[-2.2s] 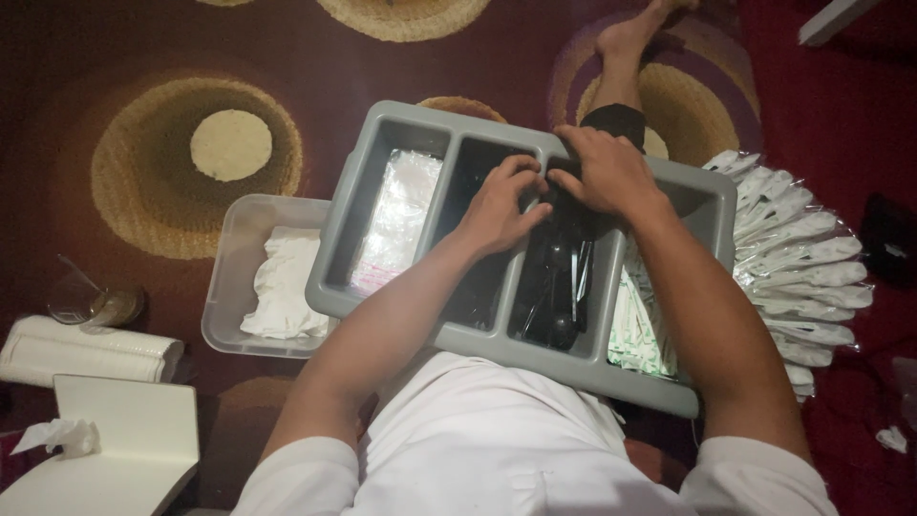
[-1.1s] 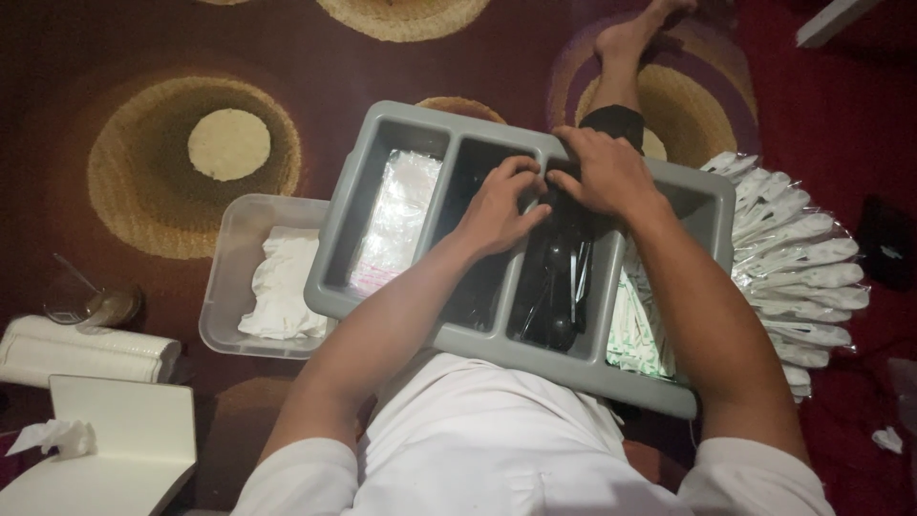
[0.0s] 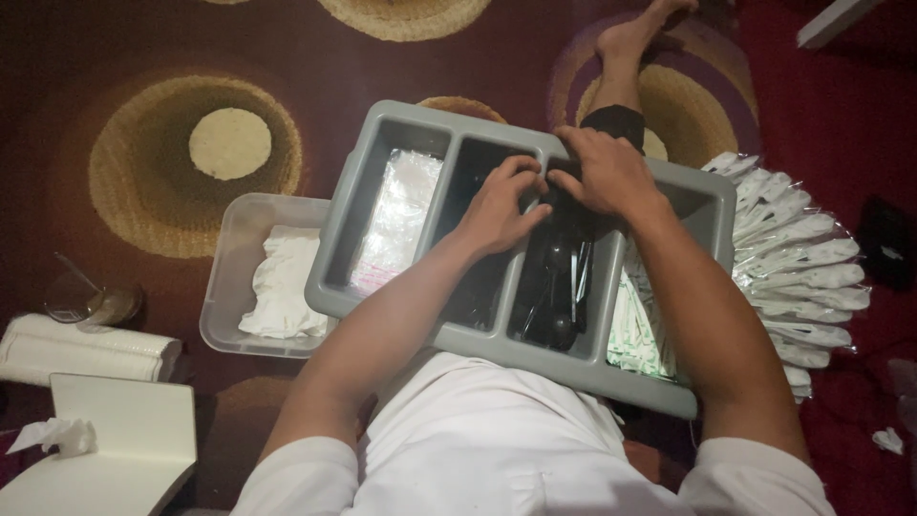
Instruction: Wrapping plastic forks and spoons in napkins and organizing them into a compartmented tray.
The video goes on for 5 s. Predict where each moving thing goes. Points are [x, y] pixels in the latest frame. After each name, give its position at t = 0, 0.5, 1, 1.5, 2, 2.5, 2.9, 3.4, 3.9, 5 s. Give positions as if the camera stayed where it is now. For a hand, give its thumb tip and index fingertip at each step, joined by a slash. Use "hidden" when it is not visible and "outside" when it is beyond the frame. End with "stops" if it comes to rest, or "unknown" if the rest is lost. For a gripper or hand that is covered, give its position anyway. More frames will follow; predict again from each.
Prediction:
white paper napkin: hidden hidden hidden hidden [295, 268] [255, 243] [216, 208] [568, 120] [567, 209] [574, 143]
left hand: [547, 208]/[542, 192] [553, 210]/[548, 184] [278, 242]/[265, 231] [278, 276]/[285, 270] [300, 283]/[297, 285] [256, 264]/[250, 270] [217, 226]/[197, 234] [558, 114]/[546, 113] [573, 193]/[549, 126] [496, 123]/[502, 118]
right hand: [554, 172]/[557, 131] [553, 170]/[554, 127] [567, 178]/[575, 140] [555, 178]/[559, 144] [559, 180]/[562, 140] [559, 182]/[563, 144] [560, 188]/[567, 149] [569, 179]/[566, 126] [582, 207]/[566, 199] [653, 136]/[643, 118]

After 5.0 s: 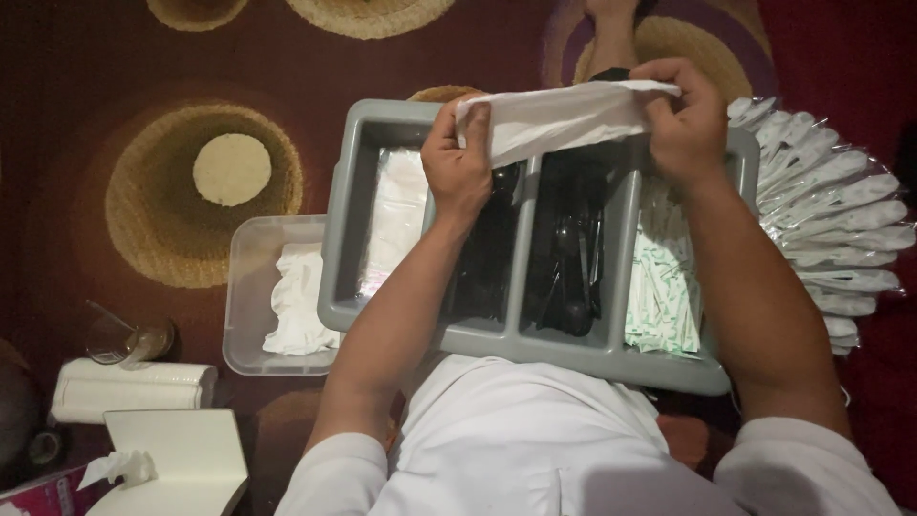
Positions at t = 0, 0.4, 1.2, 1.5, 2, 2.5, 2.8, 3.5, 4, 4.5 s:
white paper napkin: [566, 118] [576, 114] [650, 215] [621, 221] [557, 185] [522, 146] [525, 151] [527, 160] [511, 144] [515, 138]
left hand: [479, 110]/[486, 103] [481, 106]/[491, 123] [626, 280]/[648, 166] [614, 217]/[619, 225] [543, 146]/[551, 159] [492, 112]/[507, 109] [500, 118]/[513, 118] [503, 127]/[515, 129] [475, 112]/[491, 109] [476, 105]/[493, 101]
right hand: [651, 96]/[637, 79] [677, 66]/[670, 59] [691, 195]/[671, 193] [679, 135]/[659, 127] [679, 82]/[677, 73] [629, 177]/[625, 167] [689, 245]/[685, 235] unknown

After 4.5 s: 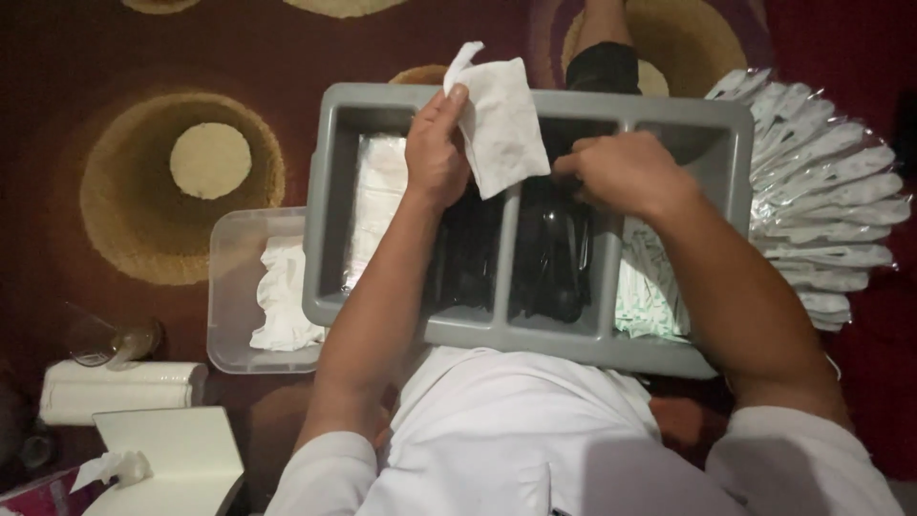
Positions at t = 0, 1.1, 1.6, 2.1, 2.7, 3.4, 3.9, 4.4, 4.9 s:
white paper napkin: [502, 123] [543, 167] [538, 151] [550, 145] [564, 124] [550, 158] [539, 130] [533, 121] [542, 127]
black plastic spork: hidden [558, 186] [541, 174] [547, 181] [548, 180] [546, 189] [539, 179] stops
left hand: [460, 89]/[477, 84] [564, 165]/[565, 152] [550, 158]/[543, 115] [557, 172]/[554, 112] [558, 167]/[549, 124] [554, 164]/[552, 128] [541, 138]/[514, 70] [529, 136]/[494, 56] [537, 142]/[504, 63]
right hand: [589, 193]/[559, 178] [563, 148]/[583, 119] [597, 117]/[598, 116] [588, 115]/[568, 84] [573, 132]/[578, 75] [547, 146]/[559, 126] [549, 176]/[541, 94] [582, 168]/[575, 72] [580, 181]/[542, 113]

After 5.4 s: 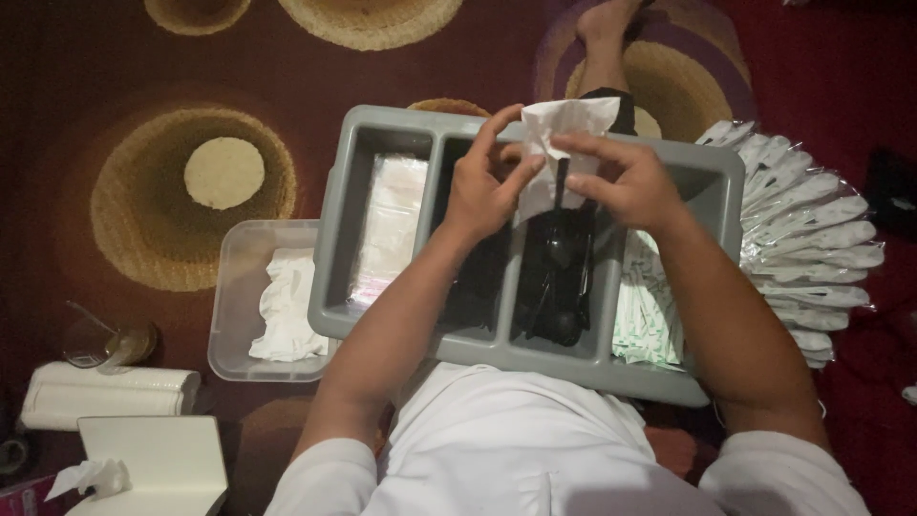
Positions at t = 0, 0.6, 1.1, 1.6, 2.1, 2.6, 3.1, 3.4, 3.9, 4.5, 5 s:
white paper napkin: [563, 149] [547, 167] [544, 171] [546, 165] [549, 162] [544, 168] [540, 179] [537, 188] [537, 188] [534, 191] [569, 132]
black plastic spork: [560, 186] [558, 203] [559, 203] [557, 201] [547, 208] [549, 211] [549, 211] [549, 209] [556, 211] [553, 211] [574, 154]
left hand: [538, 161]/[518, 109] [523, 152]/[527, 116] [522, 142]/[523, 134] [517, 138]/[518, 129] [530, 158]/[545, 147] [536, 164]/[520, 100] [540, 160]/[528, 125] [533, 158]/[522, 125] [545, 165]/[524, 122] [525, 148]/[523, 131] [544, 168]/[543, 154]
right hand: [564, 181]/[559, 138] [549, 193]/[540, 158] [550, 191]/[541, 156] [551, 190]/[546, 159] [544, 196]/[536, 169] [542, 209]/[537, 196] [559, 205]/[565, 125] [540, 208]/[536, 132] [547, 196]/[537, 141] [542, 195]/[525, 162] [576, 155]/[579, 108]

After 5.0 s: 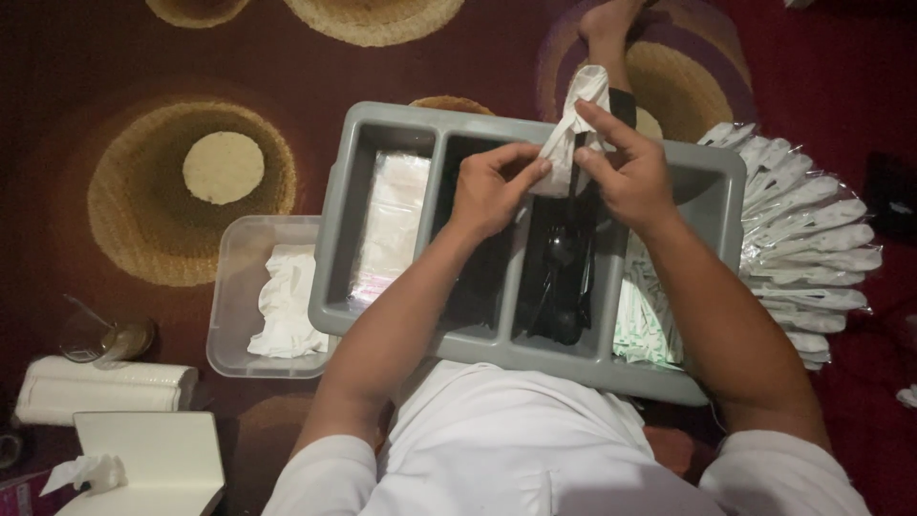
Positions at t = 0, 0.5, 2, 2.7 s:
white paper napkin: [573, 129] [579, 129] [597, 110] [601, 110]
black plastic spork: [577, 152] [577, 147] [591, 132] [592, 128]
left hand: [547, 165]/[546, 151] [551, 174]/[554, 161] [564, 169]/[569, 176] [549, 160]/[546, 168]
right hand: [579, 152]/[583, 105] [575, 151]/[586, 98] [571, 142]/[600, 86] [577, 136]/[608, 81]

